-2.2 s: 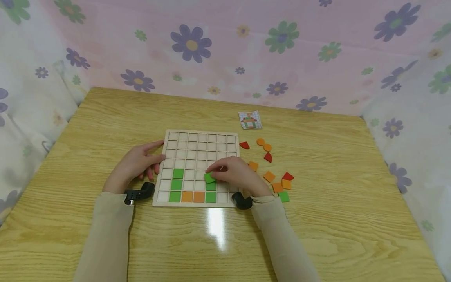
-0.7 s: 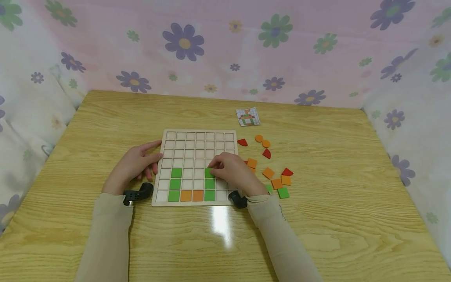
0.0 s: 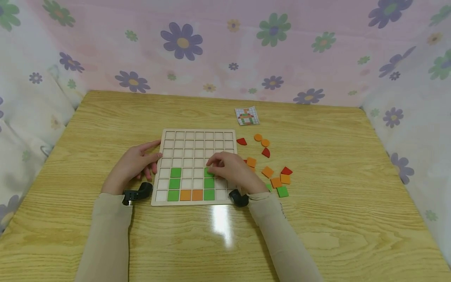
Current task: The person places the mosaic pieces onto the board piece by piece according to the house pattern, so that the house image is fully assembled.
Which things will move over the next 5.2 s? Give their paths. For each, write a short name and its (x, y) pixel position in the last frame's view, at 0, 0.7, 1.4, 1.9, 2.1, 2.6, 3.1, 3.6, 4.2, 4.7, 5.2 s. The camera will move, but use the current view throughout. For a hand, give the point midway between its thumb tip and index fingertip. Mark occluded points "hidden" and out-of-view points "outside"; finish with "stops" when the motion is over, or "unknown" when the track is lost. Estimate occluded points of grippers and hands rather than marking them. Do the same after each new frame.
orange square tile: (251, 162) (251, 162) (251, 162) (251, 162) (251, 162) (251, 162) (251, 159) (251, 159) (238, 160) (220, 157) (200, 158)
right hand: (211, 170) (222, 164) (238, 157) (252, 154) (255, 155) (256, 160) (256, 160) (252, 157) (241, 158) (222, 156) (204, 157)

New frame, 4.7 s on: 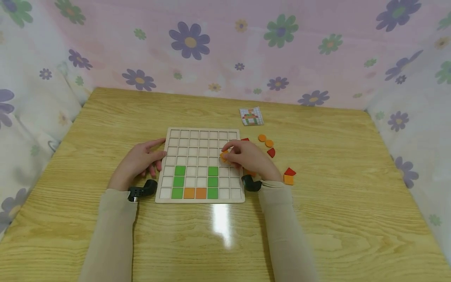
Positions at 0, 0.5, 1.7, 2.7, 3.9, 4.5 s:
orange square tile: (224, 157) (205, 157) (182, 160) stops
right hand: (226, 155) (209, 156) (189, 160) (185, 159) (216, 162) (238, 160)

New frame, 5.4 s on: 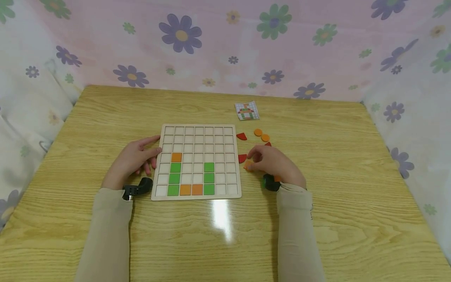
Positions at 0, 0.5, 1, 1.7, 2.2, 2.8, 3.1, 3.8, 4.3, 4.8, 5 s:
orange square tile: (248, 165) (249, 164) (249, 164) (246, 155) (224, 154) (209, 154) (201, 153) (190, 155) (188, 156) stops
right hand: (251, 164) (252, 165) (253, 164) (246, 156) (227, 155) (212, 153) (204, 152) (194, 154) (191, 156) stops

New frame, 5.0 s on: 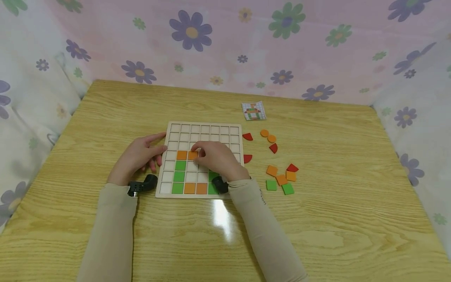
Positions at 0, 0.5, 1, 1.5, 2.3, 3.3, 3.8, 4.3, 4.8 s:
orange square tile: (192, 155) (199, 162) stops
orange square tile: (271, 171) (271, 171) (271, 171) (271, 171) (271, 171) (270, 166) (261, 160) (261, 157) (267, 144)
left hand: (170, 139) (170, 140) (170, 139) (170, 139) (170, 140) (170, 140) (171, 141) (173, 141) (179, 142)
right hand: (196, 157) (192, 157) (208, 165) (235, 169) (268, 162) (272, 166) (262, 161) (264, 156) (269, 145)

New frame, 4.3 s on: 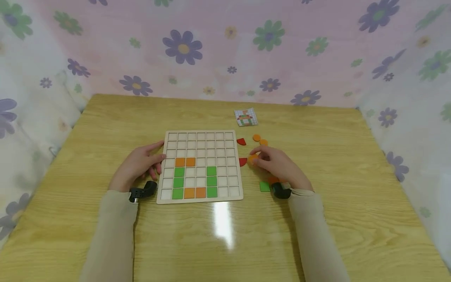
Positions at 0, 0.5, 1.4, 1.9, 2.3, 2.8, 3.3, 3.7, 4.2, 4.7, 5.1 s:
orange square tile: (252, 159) (257, 147) (219, 161) (215, 161) (212, 161) stops
left hand: (169, 148) (175, 148) stops
right hand: (255, 158) (259, 148) (224, 160) (219, 161) (216, 161) (215, 163) (214, 163) (218, 161) (240, 161) (270, 169) (283, 168)

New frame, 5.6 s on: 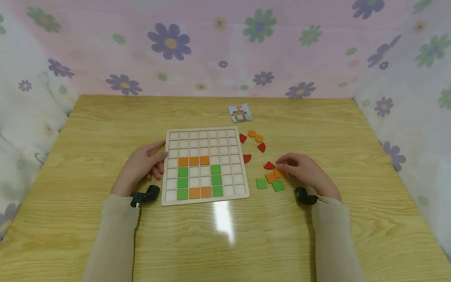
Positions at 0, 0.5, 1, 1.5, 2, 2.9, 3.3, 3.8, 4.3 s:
orange square tile: (279, 172) (279, 171) (280, 172) (272, 161) (246, 164) (224, 160) (218, 159) stops
right hand: (281, 166) (282, 172) (283, 172) (272, 160) (246, 165) (228, 161) (221, 159) stops

